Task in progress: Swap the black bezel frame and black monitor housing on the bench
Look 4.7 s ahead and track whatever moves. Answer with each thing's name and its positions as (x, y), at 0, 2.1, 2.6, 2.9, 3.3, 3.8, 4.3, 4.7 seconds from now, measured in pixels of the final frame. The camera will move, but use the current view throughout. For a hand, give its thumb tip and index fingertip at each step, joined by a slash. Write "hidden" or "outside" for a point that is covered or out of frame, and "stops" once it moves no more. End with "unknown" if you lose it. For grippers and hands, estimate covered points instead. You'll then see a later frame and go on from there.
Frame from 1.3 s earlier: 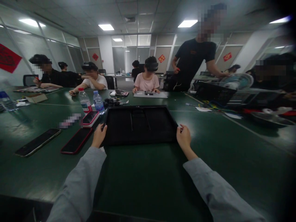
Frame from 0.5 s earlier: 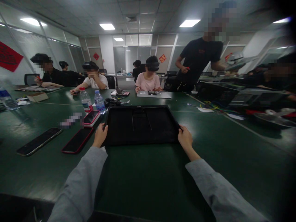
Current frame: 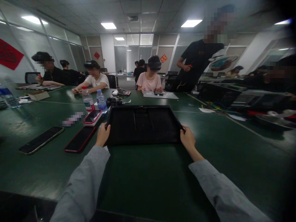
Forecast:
black bezel frame: (143, 125) hidden hidden (203, 112) (161, 119) (149, 118) (146, 127) (145, 126)
black monitor housing: (143, 125) hidden (246, 133) stops
left hand: (109, 125)/(107, 123) (107, 129)/(108, 125) (108, 129)/(109, 125) (110, 126)/(109, 122) (113, 124)/(107, 118) (112, 124)/(110, 121) (113, 130)/(111, 129) (113, 130)/(111, 130)

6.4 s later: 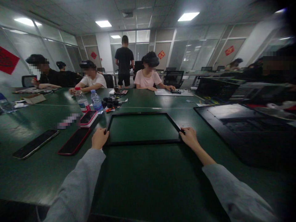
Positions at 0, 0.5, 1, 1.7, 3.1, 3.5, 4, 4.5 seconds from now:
black bezel frame: (142, 128) (143, 121) (148, 116) (146, 115) (140, 128) (141, 124) (146, 112) (142, 121)
left hand: (109, 131)/(107, 131) (107, 126)/(105, 123) (102, 125)/(99, 121) (105, 128)/(103, 123) (106, 134)/(105, 132) (104, 131)/(103, 127) (101, 127)/(95, 120) (105, 128)/(103, 124)
right hand: (181, 132)/(180, 128) (183, 127)/(182, 123) (187, 126)/(188, 121) (186, 127)/(188, 122) (178, 131)/(178, 129) (180, 130)/(179, 126) (188, 125)/(192, 119) (181, 128)/(181, 123)

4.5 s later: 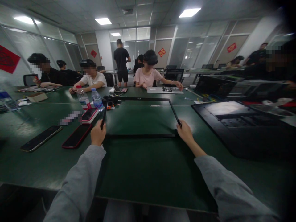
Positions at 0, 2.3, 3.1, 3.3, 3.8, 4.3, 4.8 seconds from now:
black bezel frame: (140, 117) (134, 102) (139, 113) (140, 114) (139, 119) stops
black monitor housing: (239, 123) (193, 118) (139, 119) stops
left hand: (105, 124)/(103, 120) (113, 128)/(111, 127) (116, 133)/(112, 130) (117, 134)/(114, 131) (119, 137)/(116, 135) (107, 128)/(103, 124) (104, 128)/(102, 123)
right hand: (177, 124)/(177, 119) (198, 137)/(214, 129) (183, 119)/(181, 119) (179, 123)/(180, 120) (178, 126)/(177, 123) (176, 125)/(176, 122) (176, 125)/(176, 121)

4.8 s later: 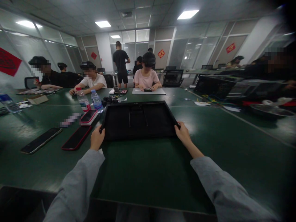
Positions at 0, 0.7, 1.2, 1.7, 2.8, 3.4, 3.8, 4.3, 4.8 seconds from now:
left hand: (104, 129)/(102, 125) (104, 129)/(102, 125) (104, 128)/(102, 125) (119, 126)/(119, 121) (132, 129)/(132, 124) (126, 127)/(121, 122) stops
right hand: (175, 126)/(175, 122) (175, 127)/(175, 123) (175, 127)/(175, 123) (161, 125)/(162, 118) (143, 130)/(140, 126) (152, 126)/(151, 120) (151, 126)/(151, 120) stops

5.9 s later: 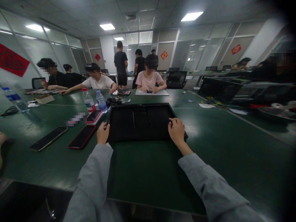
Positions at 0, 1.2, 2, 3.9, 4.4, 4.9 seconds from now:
black bezel frame: (142, 121) (142, 123) (142, 122) hidden hidden (203, 104)
black monitor housing: (142, 122) (142, 123) (142, 123) hidden hidden (233, 123)
right hand: (171, 123)/(170, 119) (180, 127)/(180, 123) (180, 129)/(180, 124) unknown

